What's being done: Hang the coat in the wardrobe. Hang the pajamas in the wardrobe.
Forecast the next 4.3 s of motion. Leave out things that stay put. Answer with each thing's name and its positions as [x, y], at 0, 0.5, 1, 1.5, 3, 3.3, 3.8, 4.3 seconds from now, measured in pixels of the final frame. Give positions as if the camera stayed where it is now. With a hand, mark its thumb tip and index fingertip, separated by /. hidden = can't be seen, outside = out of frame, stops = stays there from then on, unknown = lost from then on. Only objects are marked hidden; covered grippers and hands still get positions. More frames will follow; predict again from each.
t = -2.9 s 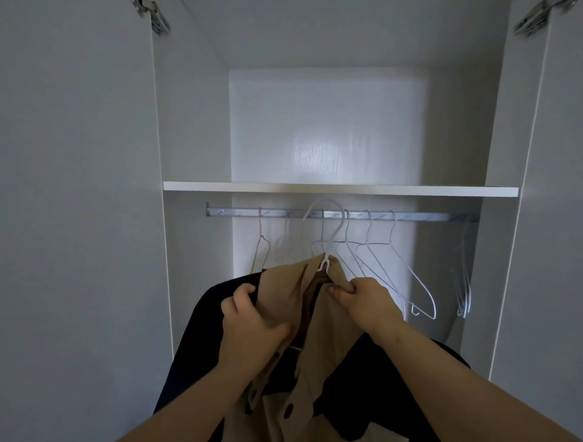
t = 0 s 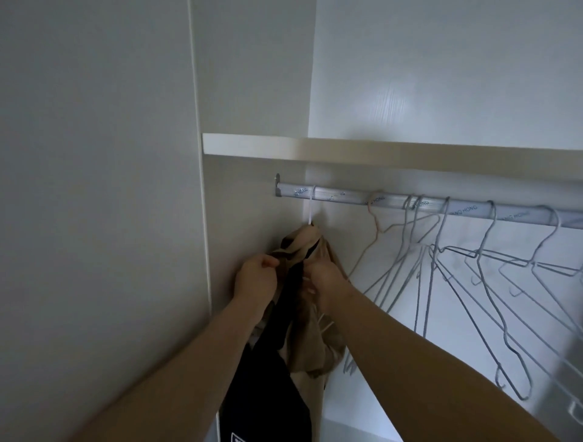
tan and black coat on a white hanger: [284, 342] [290, 367] [290, 367] [290, 367] hidden hidden hidden hidden
left hand: [266, 267]/[280, 265] [300, 339]/[309, 339] outside unknown
right hand: [306, 266]/[303, 264] [331, 363]/[330, 360] outside unknown

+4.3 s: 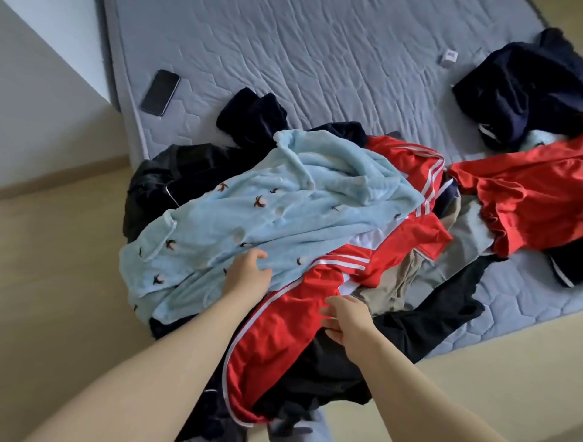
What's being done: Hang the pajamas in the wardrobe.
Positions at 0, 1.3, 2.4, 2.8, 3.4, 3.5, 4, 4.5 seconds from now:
light blue fleece pajama top: [269, 219] [233, 295] [226, 337] [229, 305] [214, 364] [218, 355] [199, 379] [227, 355]
left hand: [263, 268]/[264, 257] outside unknown
right hand: [328, 305]/[326, 303] [233, 390]/[245, 368] [282, 397]/outside [220, 414]/[178, 418] unknown

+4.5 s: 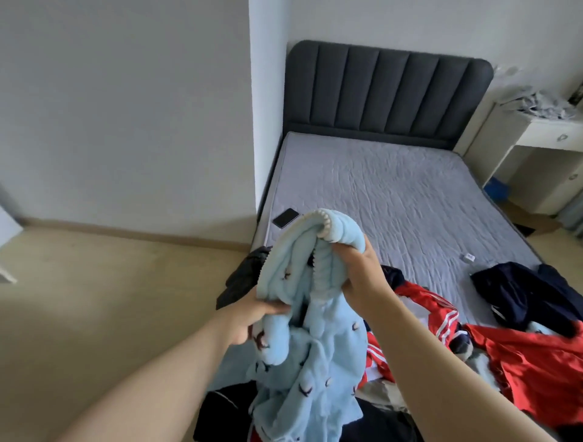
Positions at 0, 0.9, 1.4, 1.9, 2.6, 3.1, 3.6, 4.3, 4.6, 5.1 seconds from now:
light blue fleece pajama top: [305, 333] outside outside outside outside outside outside hidden outside outside
left hand: [294, 311]/[288, 297] outside outside outside outside outside unknown
right hand: [326, 240]/[325, 223] outside outside outside outside outside outside unknown

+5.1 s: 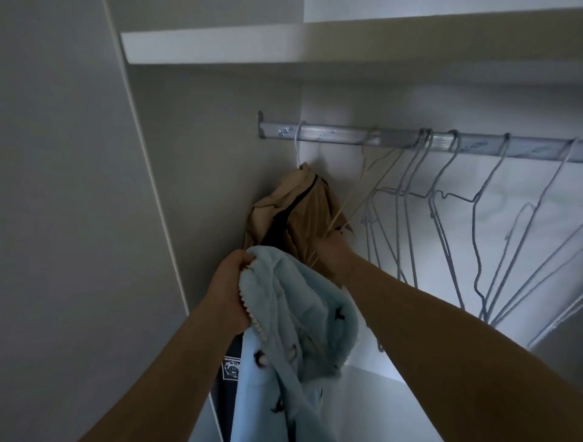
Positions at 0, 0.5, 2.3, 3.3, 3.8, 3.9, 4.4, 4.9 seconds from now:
light blue fleece pajama top: [287, 342] [285, 339] outside outside outside hidden hidden hidden
peach-colored hanger: [363, 187] [370, 190] outside outside outside outside outside outside
left hand: [260, 257]/[267, 263] [256, 258]/[269, 266] outside outside outside outside unknown
right hand: [306, 239]/[309, 240] [329, 224]/[327, 209] outside outside outside outside outside outside

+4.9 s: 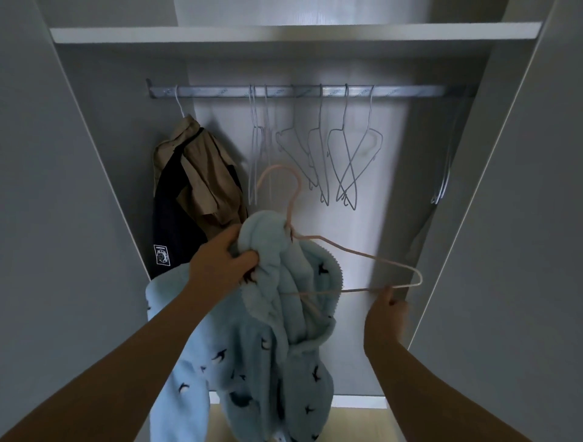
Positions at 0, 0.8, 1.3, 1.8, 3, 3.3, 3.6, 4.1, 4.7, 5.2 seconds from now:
light blue fleece pajama top: [255, 337] [221, 327] [240, 324] [229, 342] [236, 365] [246, 344] [246, 343] [263, 345] [264, 344] [258, 345]
peach-colored hanger: [296, 255] [266, 235] [254, 238] [225, 257] [253, 228] [237, 213] [259, 213] [260, 206] [288, 221] [271, 215]
left hand: [258, 251]/[257, 236] [225, 227]/[227, 205] [202, 231]/[210, 210] [171, 253]/[172, 249] [238, 272]/[228, 247] [231, 260]/[220, 232] [243, 258]/[239, 230] [247, 259]/[248, 261] [234, 236]/[233, 255] [227, 236]/[223, 251]
right hand: [387, 284]/[377, 299] [276, 301]/[280, 307] [301, 290]/[295, 292] [326, 258]/[304, 277] [269, 264]/[272, 280] [288, 260]/[293, 243] [282, 274]/[289, 277] [296, 269]/[301, 276] [322, 264]/[331, 274] [304, 262]/[315, 278]

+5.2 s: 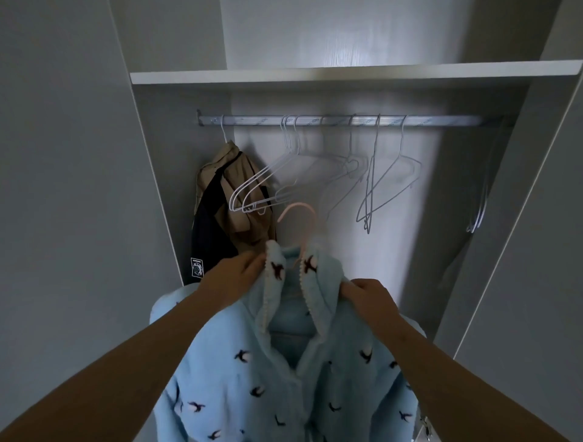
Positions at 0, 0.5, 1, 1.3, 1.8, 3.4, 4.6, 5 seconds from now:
light blue fleece pajama top: [287, 365] [302, 358] [306, 346] [277, 336] [235, 289] [248, 235] [257, 217] [255, 232]
peach-colored hanger: [305, 237] [313, 230] [274, 229] [253, 229] [214, 188] [239, 134] [247, 127] [246, 128]
left hand: [263, 255]/[259, 269] [256, 252]/[253, 250] [288, 267]/[281, 265] [260, 255]/[263, 251] [223, 232]/[226, 228] [243, 167]/[240, 152] [255, 159]/[246, 145] [257, 168]/[257, 164]
right hand: [335, 285]/[346, 301] [320, 275]/[323, 283] [291, 291]/[280, 287] [278, 276]/[275, 268] [266, 198]/[263, 201] [289, 185]/[293, 184] [287, 170]/[285, 174] [285, 170]/[283, 171]

